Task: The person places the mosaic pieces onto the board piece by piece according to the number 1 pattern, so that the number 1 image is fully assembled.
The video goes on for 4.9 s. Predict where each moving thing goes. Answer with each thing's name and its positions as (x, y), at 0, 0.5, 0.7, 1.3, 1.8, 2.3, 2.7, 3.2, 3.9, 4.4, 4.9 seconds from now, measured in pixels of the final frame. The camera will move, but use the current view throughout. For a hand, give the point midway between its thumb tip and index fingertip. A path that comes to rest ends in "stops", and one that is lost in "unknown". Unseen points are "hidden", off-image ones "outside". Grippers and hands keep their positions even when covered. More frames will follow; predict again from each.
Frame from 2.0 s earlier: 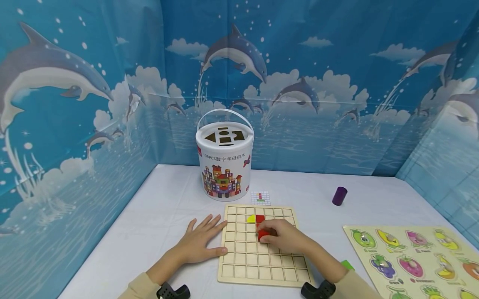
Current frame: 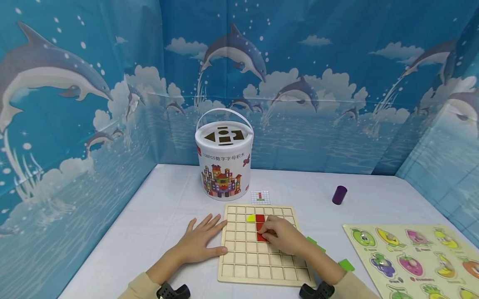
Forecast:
green square tile: (311, 241) (311, 241) (311, 241) (311, 241) (311, 241) (311, 241) (311, 242) (310, 240) (310, 242) (300, 241) (291, 240)
right hand: (267, 236) (270, 234) (274, 234) (294, 233) (308, 232) (314, 237) (314, 241) (314, 241) (313, 236) (304, 235) (294, 235)

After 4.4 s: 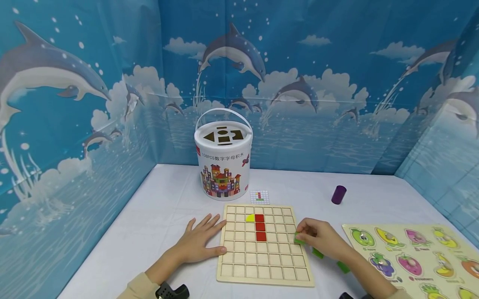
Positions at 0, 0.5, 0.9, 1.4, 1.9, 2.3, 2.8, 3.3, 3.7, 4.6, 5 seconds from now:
green square tile: (299, 242) (290, 241) (281, 240) (268, 242) (256, 246) (252, 246) stops
right hand: (303, 235) (293, 235) (284, 235) (271, 236) (258, 240) (255, 244) (255, 245) (255, 244) (255, 244) (272, 241) (286, 240)

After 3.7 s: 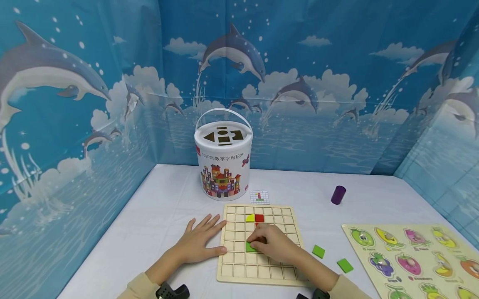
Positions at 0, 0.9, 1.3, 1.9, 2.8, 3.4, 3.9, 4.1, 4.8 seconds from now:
right hand: (255, 244) (272, 241) (286, 240) (304, 237) (320, 247) (322, 249) (322, 247) (322, 245) (313, 242)

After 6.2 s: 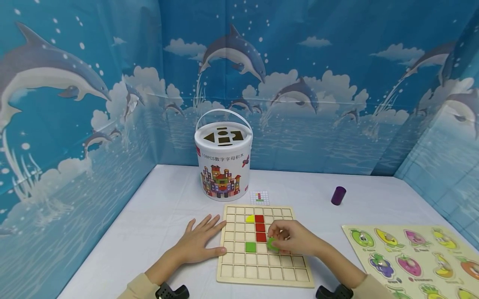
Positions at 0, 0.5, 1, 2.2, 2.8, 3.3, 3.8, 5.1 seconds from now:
green square tile: (272, 245) (264, 247) stops
right hand: (277, 242) (267, 244) (264, 245) (265, 247) (272, 246) (290, 245) (307, 244) (346, 263)

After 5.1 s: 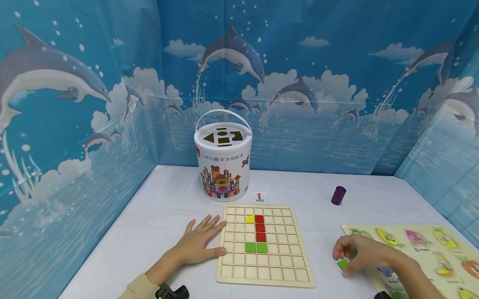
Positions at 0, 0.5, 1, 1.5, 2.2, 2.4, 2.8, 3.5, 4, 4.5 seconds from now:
green square tile: (344, 265) (344, 264) (339, 261) (330, 259) (315, 254) (309, 252) (302, 250) (284, 247) (275, 246) (273, 248)
right hand: (346, 263) (348, 263) (343, 258) (334, 256) (319, 251) (313, 249) (306, 246) (288, 243) (280, 243) (278, 245)

